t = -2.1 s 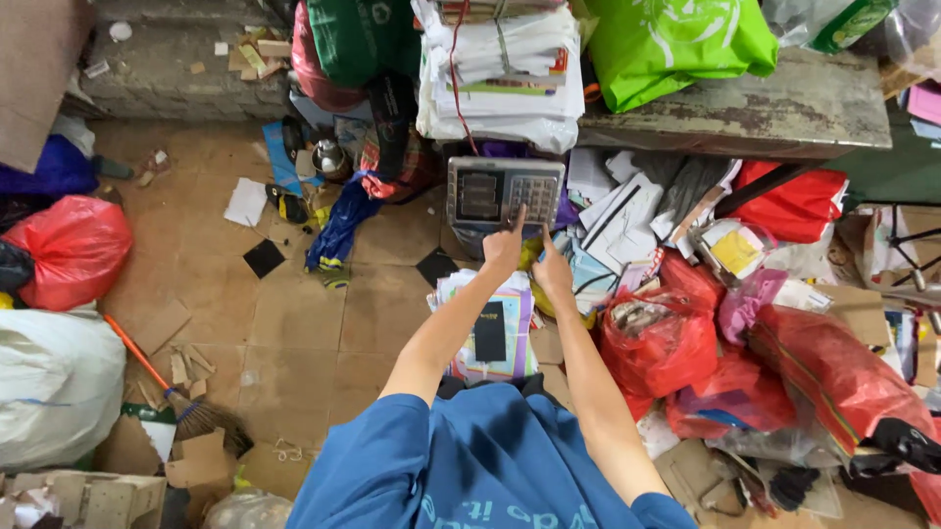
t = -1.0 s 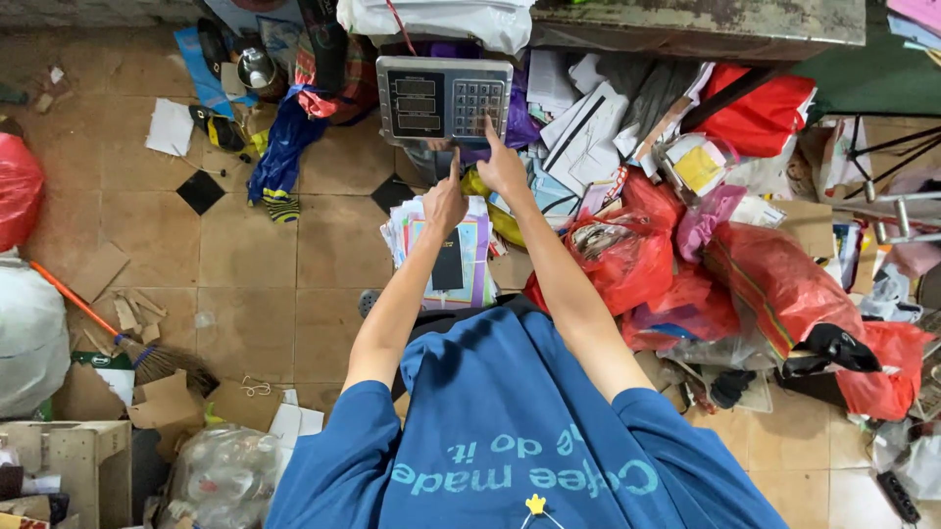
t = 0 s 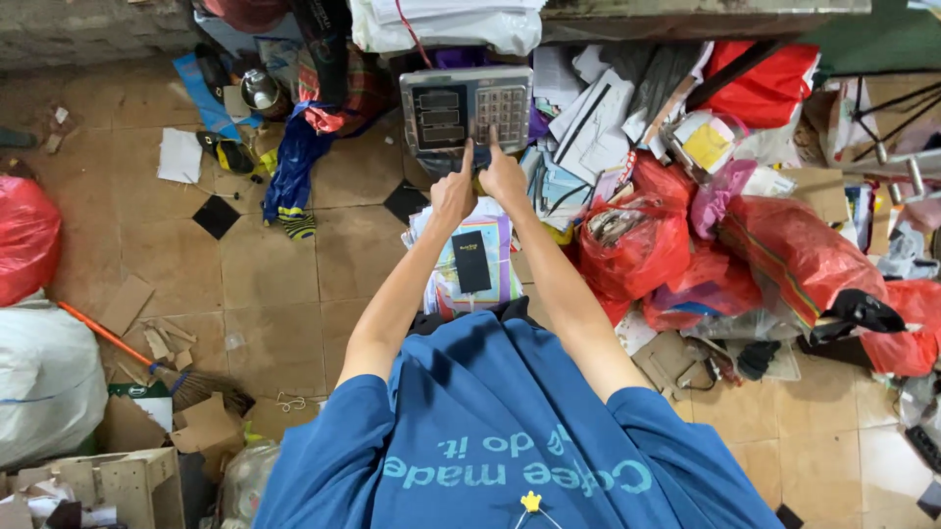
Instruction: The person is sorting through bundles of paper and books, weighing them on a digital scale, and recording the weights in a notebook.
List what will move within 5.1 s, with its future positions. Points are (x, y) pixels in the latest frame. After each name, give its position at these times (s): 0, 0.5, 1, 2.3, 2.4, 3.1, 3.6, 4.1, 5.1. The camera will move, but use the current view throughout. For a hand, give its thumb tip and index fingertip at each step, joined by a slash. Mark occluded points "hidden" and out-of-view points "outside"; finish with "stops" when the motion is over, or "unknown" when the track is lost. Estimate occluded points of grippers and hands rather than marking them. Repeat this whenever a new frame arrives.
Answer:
left hand: (468, 186)/(462, 134) (471, 179)/(474, 133) (473, 185)/(474, 157) (478, 184)/(478, 141) (485, 192)/(488, 155) (484, 199)/(475, 152) (494, 195)/(476, 149) (492, 211)/(492, 162) (505, 206)/(499, 157)
right hand: (487, 170)/(495, 122) (484, 162)/(492, 117) (477, 159)/(486, 122) (494, 187)/(503, 134) (490, 177)/(503, 129) (493, 182)/(497, 129) (505, 191)/(511, 139) (511, 179)/(510, 129) (520, 189)/(519, 143)

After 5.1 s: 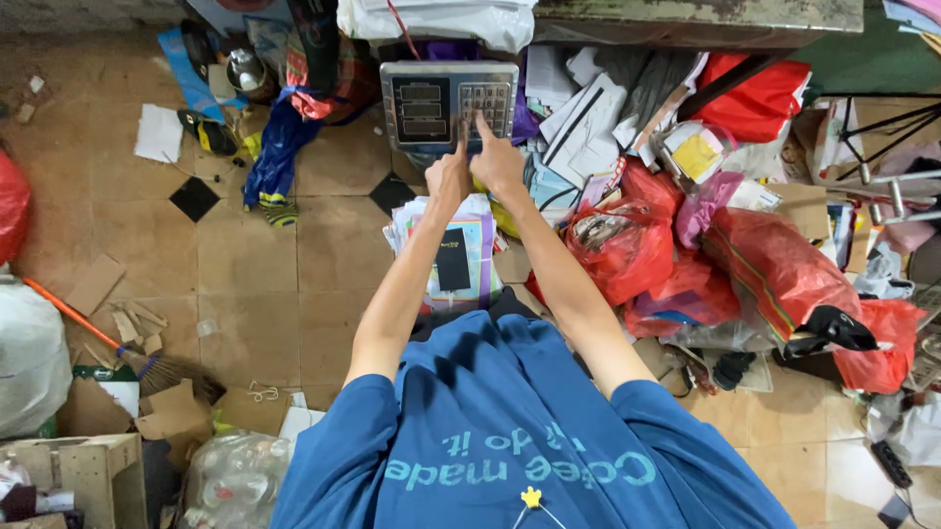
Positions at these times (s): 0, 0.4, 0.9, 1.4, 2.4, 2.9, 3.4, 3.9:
black-covered lined notebook: (453, 260) (453, 260) (420, 248) (410, 261) (460, 262) (414, 229) (353, 220) (357, 233)
blue pencil: hidden hidden hidden hidden hidden (400, 221) (371, 219) (350, 235)
left hand: (466, 176)/(460, 125) (454, 228)/(437, 181) (423, 269)/(409, 259) (423, 271)/(420, 266) (406, 266)/(429, 251) (365, 262)/(398, 227) (393, 241)/(407, 232) (376, 244)/(401, 236)
right hand: (478, 158)/(479, 109) (472, 223)/(472, 181) (444, 271)/(452, 257) (440, 291)/(445, 280) (461, 274)/(474, 224) (424, 255)/(429, 225) (390, 252)/(393, 241) (369, 263)/(373, 245)

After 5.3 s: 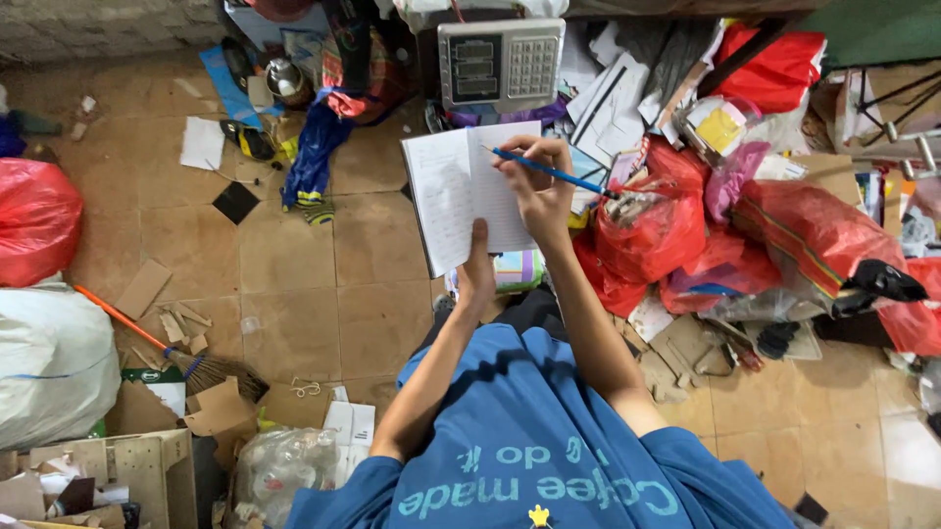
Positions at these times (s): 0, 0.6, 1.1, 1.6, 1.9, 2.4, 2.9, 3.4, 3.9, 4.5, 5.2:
black-covered lined notebook: (473, 195) (482, 207) (473, 196) (465, 166) (475, 180) (492, 188) (526, 201) (541, 204) (542, 202) (544, 204) (544, 211)
blue pencil: (550, 170) (567, 186) (572, 207) (486, 215) (530, 203) (527, 210) (581, 210) (598, 216) (611, 204) (623, 201) (616, 212)
left hand: (476, 224)/(478, 209) (487, 238)/(484, 224) (480, 227)/(483, 214) (468, 216)/(456, 232) (464, 185)/(445, 164) (490, 192)/(445, 147) (522, 209)/(492, 171) (515, 197)/(505, 160) (521, 194)/(511, 158) (527, 194)/(513, 161) (529, 209)/(514, 173)
right hand: (506, 163)/(523, 157) (502, 167)/(520, 169) (550, 141)/(555, 157) (488, 172)/(509, 174) (480, 179)/(515, 171) (497, 170)/(544, 161) (518, 182)/(541, 185) (524, 186)/(543, 186) (530, 175)/(552, 182) (540, 174)/(565, 182) (541, 179)/(566, 187)

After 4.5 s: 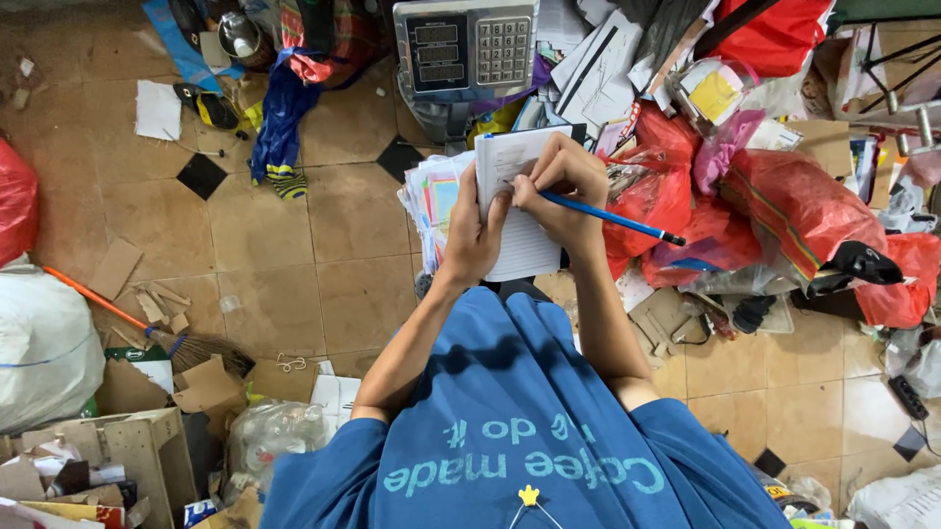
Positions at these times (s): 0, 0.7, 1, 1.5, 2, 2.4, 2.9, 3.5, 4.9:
black-covered lined notebook: (522, 203) (522, 210) (517, 213) (516, 217) (513, 218) (513, 219) (510, 218) (508, 220) (477, 237)
blue pencil: (603, 215) (594, 225) (592, 223) (603, 247) (597, 241) (594, 241) (601, 244) (606, 245) (573, 246)
left hand: (504, 191)/(491, 153) (505, 207)/(491, 167) (500, 209)/(485, 170) (504, 219)/(497, 194) (502, 214)/(492, 184) (503, 218)/(492, 188) (500, 217)/(488, 188) (505, 217)/(486, 193) (491, 229)/(480, 196)
right hand: (516, 178)/(542, 189) (518, 182)/(543, 194) (513, 184)/(538, 196) (511, 196)/(536, 205) (508, 196)/(537, 205) (512, 196)/(543, 207) (514, 192)/(545, 205) (515, 192)/(545, 205) (495, 202)/(519, 219)

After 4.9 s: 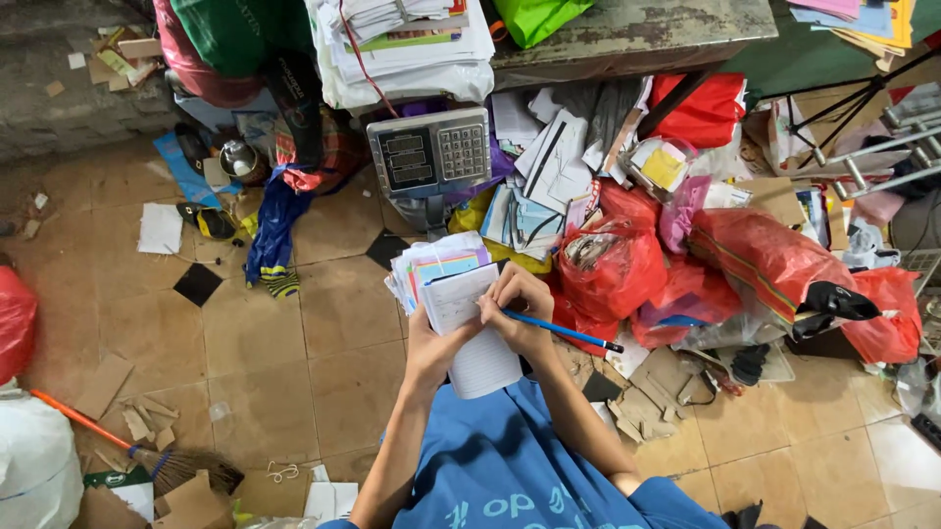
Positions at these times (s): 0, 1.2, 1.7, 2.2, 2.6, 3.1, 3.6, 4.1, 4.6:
blue pencil: (556, 328) (553, 329) (563, 312) (568, 327) (573, 328) (584, 321) (580, 329) (586, 327) (587, 325)
left hand: (481, 321)/(468, 292) (479, 309)/(456, 276) (475, 305)/(457, 279) (472, 308)/(455, 283) (476, 313)/(458, 287) stops
right hand: (482, 297)/(504, 309) (483, 291)/(504, 299) (486, 279)/(510, 288) (483, 289)/(511, 298) (483, 293)/(511, 300) (493, 294)/(525, 303) (494, 297)/(524, 306) (500, 297)/(528, 308) (507, 292)/(534, 307)

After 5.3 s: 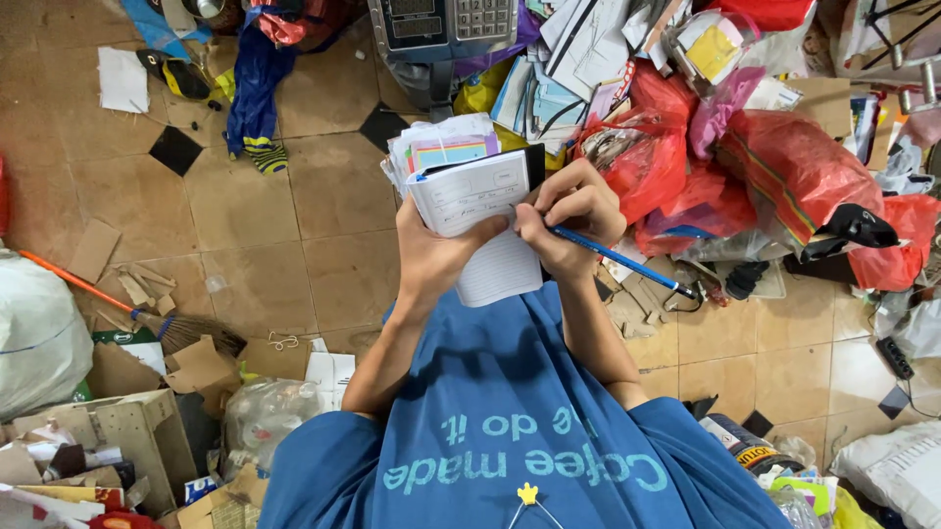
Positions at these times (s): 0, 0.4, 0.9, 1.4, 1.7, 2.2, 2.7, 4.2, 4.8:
black-covered lined notebook: (481, 228) (479, 228) (477, 229) (474, 229) (469, 230) (465, 234) (461, 236) stops
blue pencil: (610, 254) (607, 253) (606, 255) (602, 249) (600, 259) (601, 242) (603, 229) (599, 217) (597, 208)
left hand: (502, 218)/(473, 179) (503, 223)/(479, 178) (499, 220)/(471, 176) (498, 223)/(467, 175) (492, 227)/(461, 174) (487, 228)/(456, 179) (484, 229)/(455, 180) (482, 219)/(452, 173) (481, 220)/(450, 172)
right hand: (521, 203)/(554, 217) (524, 195)/(552, 214) (522, 193)/(553, 212) (517, 193)/(549, 212) (512, 199)/(544, 219) (509, 196)/(540, 215) (509, 196)/(540, 213) (509, 186)/(540, 200) (505, 187)/(535, 199)

